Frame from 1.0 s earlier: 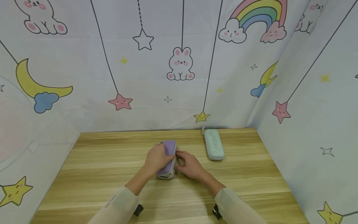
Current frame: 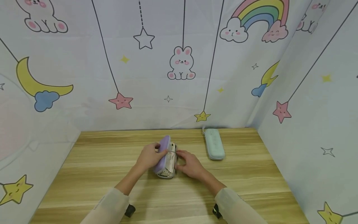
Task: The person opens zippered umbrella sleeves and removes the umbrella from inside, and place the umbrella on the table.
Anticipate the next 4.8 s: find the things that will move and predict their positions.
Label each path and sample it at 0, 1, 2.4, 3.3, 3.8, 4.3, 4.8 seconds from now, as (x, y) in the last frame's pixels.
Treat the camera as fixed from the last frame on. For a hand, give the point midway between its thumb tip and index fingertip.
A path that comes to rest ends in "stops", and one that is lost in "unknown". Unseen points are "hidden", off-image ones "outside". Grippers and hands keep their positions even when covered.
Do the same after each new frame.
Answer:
purple zippered umbrella case with gray lining: (164, 158) (162, 157) (159, 157) stops
left hand: (161, 147) (155, 146) (148, 147) (142, 151) stops

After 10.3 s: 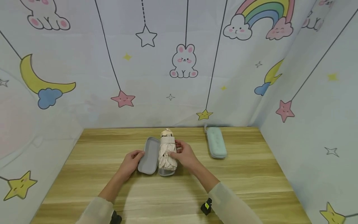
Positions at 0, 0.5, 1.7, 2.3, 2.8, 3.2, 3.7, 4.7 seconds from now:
cream folded umbrella: (168, 151) (170, 150) (179, 148) (180, 149) (182, 150) (183, 151) (184, 152) (187, 154)
right hand: (168, 146) (171, 145) (179, 143) (180, 144) (182, 144) (183, 146) (184, 147) (186, 149)

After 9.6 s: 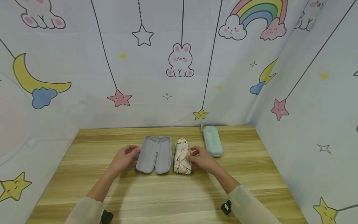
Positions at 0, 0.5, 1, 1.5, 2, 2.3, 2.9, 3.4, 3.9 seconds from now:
left hand: (138, 147) (137, 145) (142, 143) (155, 142) (163, 138) (169, 136) (180, 128) (188, 130) (197, 135)
right hand: (185, 152) (187, 151) (190, 150) (191, 148) (193, 145) (194, 142) (198, 138) (203, 135) (210, 134)

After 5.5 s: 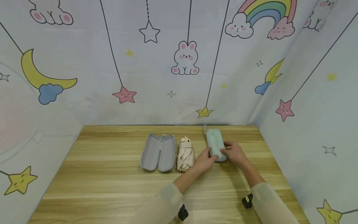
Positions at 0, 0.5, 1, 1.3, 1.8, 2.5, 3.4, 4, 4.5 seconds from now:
mint green zippered umbrella case: (216, 146) (217, 150) (218, 156) (218, 158) (217, 161) (217, 160) (219, 153) stops
left hand: (210, 150) (211, 155) (211, 159) (210, 159) (209, 158) (210, 155) (210, 144) (211, 143) (213, 142)
right hand: (218, 145) (219, 150) (219, 155) (220, 158) (219, 160) (217, 148) (221, 140) (221, 139) (223, 139)

